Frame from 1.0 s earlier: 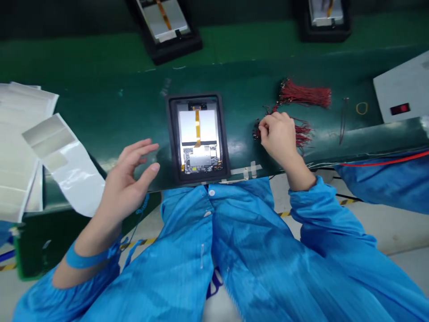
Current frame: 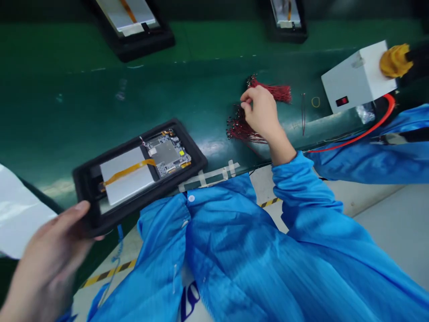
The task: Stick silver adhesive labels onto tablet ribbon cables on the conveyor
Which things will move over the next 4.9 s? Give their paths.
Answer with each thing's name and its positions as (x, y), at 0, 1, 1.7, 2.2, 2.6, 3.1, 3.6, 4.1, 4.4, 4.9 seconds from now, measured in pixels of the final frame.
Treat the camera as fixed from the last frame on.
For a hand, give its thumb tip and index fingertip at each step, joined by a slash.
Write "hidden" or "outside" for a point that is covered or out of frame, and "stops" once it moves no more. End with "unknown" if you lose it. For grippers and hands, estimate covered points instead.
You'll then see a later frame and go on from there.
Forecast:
white label backing sheet: (20, 215) (20, 215) (20, 215) (20, 215) (20, 215) (20, 215) (57, 237) outside (18, 261) (56, 219)
thin red wire: hidden (183, 163) (188, 176) (192, 177) (192, 176) hidden hidden hidden hidden hidden
right hand: (240, 105)/(238, 108) (194, 156)/(193, 161) (199, 180)/(199, 184) (202, 180)/(201, 184) (200, 180)/(201, 184) (166, 185)/(159, 187) (45, 213)/(60, 188) (3, 254)/(14, 241) outside/(32, 238) outside/(9, 207)

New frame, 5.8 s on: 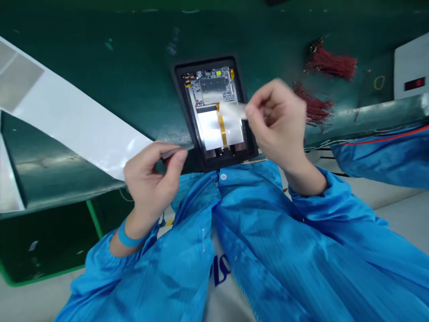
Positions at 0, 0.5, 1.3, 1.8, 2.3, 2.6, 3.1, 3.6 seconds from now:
silver adhesive label: (232, 111) (220, 153) stops
silver adhesive label: (172, 152) (191, 162) (201, 157) (179, 106) (141, 17) hidden hidden hidden
left hand: (185, 153)/(185, 151) (205, 171)/(187, 148) (211, 168)/(196, 147) (226, 173)/(241, 154) (191, 95)/(147, 19) (180, 85)/(171, 23) (187, 81)/(187, 32) (190, 75)/(196, 33)
right hand: (243, 113)/(249, 122) (230, 151)/(232, 153) (230, 149)/(228, 150) (245, 141)/(242, 144) (244, 143)/(242, 147) (244, 144)/(240, 147) stops

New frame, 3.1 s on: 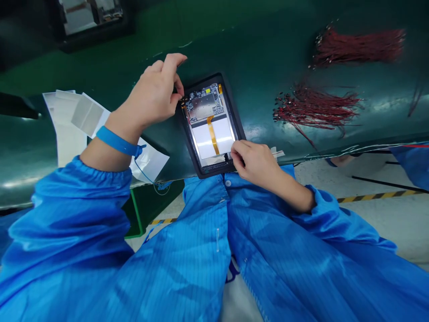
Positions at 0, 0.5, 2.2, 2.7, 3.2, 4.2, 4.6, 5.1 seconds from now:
open tablet in black tray: (92, 18) (92, 18) (110, 3) (143, 59) (216, 134) (201, 111) stops
silver adhesive label: hidden hidden hidden outside (122, 73) (178, 162) (208, 142) (203, 150)
left hand: (185, 100)/(180, 61) (183, 96)/(183, 62) (74, 20)/(27, 1) (78, 73)/(10, 39) (164, 110)/(130, 75) (191, 178)/(194, 164) (197, 167)/(199, 159) (199, 172)/(200, 162)

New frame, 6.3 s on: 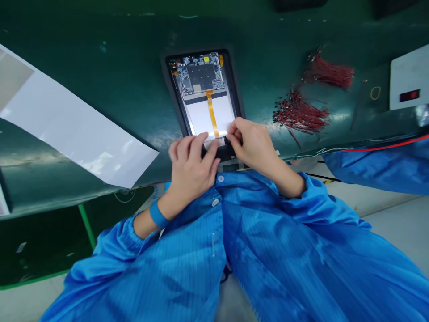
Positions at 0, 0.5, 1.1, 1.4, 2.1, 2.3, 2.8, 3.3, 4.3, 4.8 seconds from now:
thin red wire: hidden hidden hidden hidden (236, 122) (229, 129) (229, 126) (228, 140) (229, 139) hidden
left hand: (216, 160)/(218, 142) (204, 167)/(210, 147) (205, 167)/(216, 145) (217, 156)/(221, 146) (241, 125)/(233, 125) (230, 123)/(220, 126) (220, 132)/(218, 134) (213, 156)/(216, 149) (221, 152)/(226, 147) (188, 151)/(188, 130)
right hand: (230, 136)/(228, 136) (238, 148)/(225, 148) (281, 94)/(281, 98) (272, 95)/(269, 101) (245, 129)/(235, 126) (237, 128)/(234, 137) (234, 131)/(234, 138) (234, 144)/(236, 148) (237, 144)/(236, 149) (250, 128)/(249, 129)

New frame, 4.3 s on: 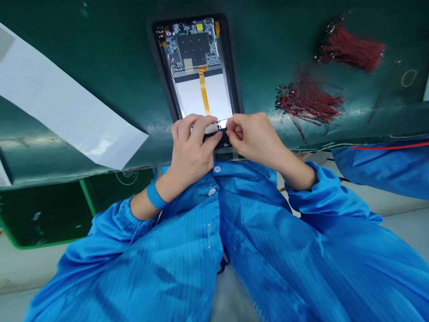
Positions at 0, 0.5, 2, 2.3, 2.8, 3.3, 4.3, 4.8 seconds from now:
left hand: (212, 140)/(220, 134) (173, 135)/(173, 112) (171, 11)/(160, 18) (169, 8)/(159, 19) (155, 8)/(149, 1) (174, 107)/(165, 82) (176, 102)/(166, 83) (175, 110)/(166, 83)
right hand: (231, 132)/(229, 137) (244, 113)/(244, 115) (224, 102)/(218, 104) (225, 107)/(220, 109) (214, 76)/(206, 81) (181, 27)/(170, 33) (175, 21)/(166, 29) outside

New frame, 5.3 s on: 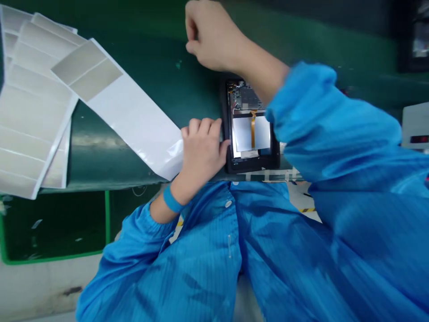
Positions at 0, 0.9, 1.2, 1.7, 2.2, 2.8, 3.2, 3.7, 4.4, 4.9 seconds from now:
open tablet in black tray: (251, 123) (315, 1) (329, 21) (329, 21) (329, 21) (329, 21) (329, 21) (329, 21) hidden hidden
open tablet in black tray: hidden outside outside (237, 17) (259, 122) stops
thin red wire: hidden hidden hidden hidden hidden (296, 130) (296, 134) (342, 112) (278, 151) (265, 159)
left hand: (223, 141)/(219, 121) (133, 4)/(136, 5) outside (230, 82)/(223, 88) (270, 189)/(269, 183) (287, 172)/(278, 169) (285, 145)/(285, 141) (291, 150)/(288, 146) (277, 149)/(269, 150) (250, 172)/(254, 166)

